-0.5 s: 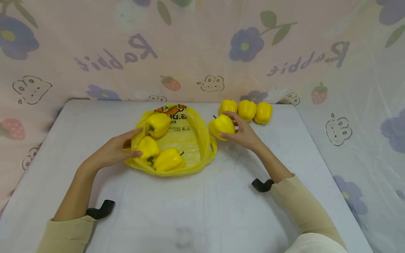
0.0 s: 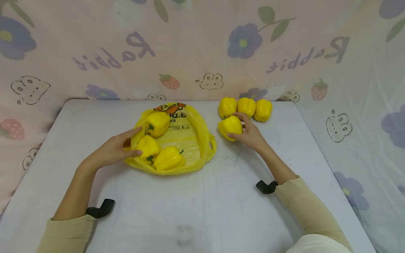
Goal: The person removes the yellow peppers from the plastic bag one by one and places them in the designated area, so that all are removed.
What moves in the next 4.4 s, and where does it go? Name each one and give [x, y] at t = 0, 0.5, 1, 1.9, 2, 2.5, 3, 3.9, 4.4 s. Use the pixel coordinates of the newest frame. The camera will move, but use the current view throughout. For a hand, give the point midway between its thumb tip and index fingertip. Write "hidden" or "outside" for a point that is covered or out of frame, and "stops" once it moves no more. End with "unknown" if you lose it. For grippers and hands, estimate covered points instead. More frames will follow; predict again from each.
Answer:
right hand: [232, 124] [235, 122] [234, 122] [224, 114] [221, 114] [200, 113] [182, 115] [164, 118] [162, 118]

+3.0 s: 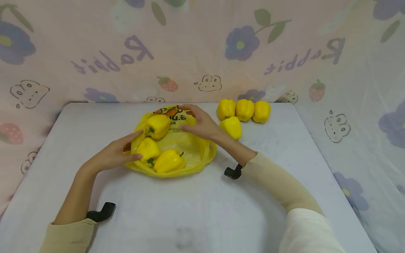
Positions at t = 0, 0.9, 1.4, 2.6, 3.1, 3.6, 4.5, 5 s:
yellow bell pepper: [157, 126] [158, 127] [158, 126] [171, 119] [182, 118] [198, 115] [225, 112] [240, 116]
right hand: [180, 116] [163, 120] [161, 120] [174, 116] [185, 115] [203, 111] [231, 108] [245, 113]

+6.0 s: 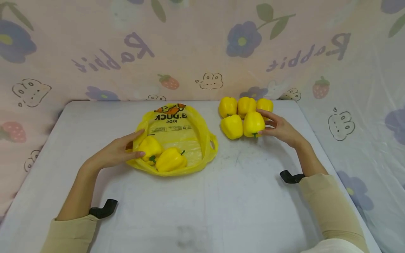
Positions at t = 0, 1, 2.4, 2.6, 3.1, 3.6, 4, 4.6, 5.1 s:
right hand: [260, 121] [259, 123] [243, 121] [235, 125] [210, 132] [191, 142] [182, 150] [173, 154] [169, 158]

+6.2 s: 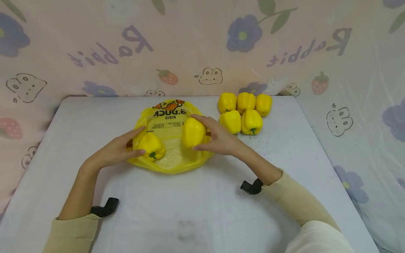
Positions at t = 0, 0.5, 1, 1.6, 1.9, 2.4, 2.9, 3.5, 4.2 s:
yellow bell pepper: [194, 133] [209, 125] [227, 116] [245, 115] [253, 115] [269, 112] [275, 115] [270, 124] [270, 125]
right hand: [193, 132] [209, 124] [230, 116] [250, 113] [258, 113] [275, 111] [281, 113] [277, 121] [277, 121]

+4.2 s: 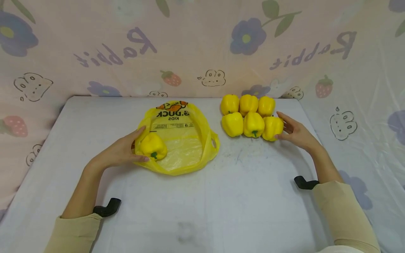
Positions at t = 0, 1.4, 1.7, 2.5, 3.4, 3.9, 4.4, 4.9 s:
yellow bell pepper: [153, 146] [153, 146] [153, 146] [153, 146] [153, 146] [152, 145] [153, 144] [162, 134]
right hand: [279, 124] [239, 117] [222, 121] [189, 131] [159, 138] [152, 140] [152, 142] [163, 131]

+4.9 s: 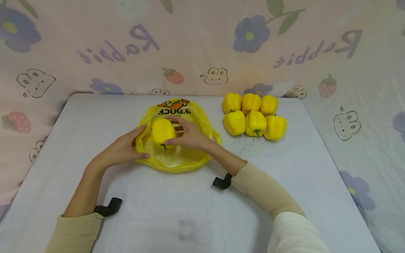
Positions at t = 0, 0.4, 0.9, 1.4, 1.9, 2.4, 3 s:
yellow bell pepper: [163, 132] [173, 126] [191, 121] [214, 121] [229, 129] [238, 138] [243, 145]
right hand: [165, 129] [176, 124] [196, 119] [218, 119] [234, 127] [244, 135] [249, 142]

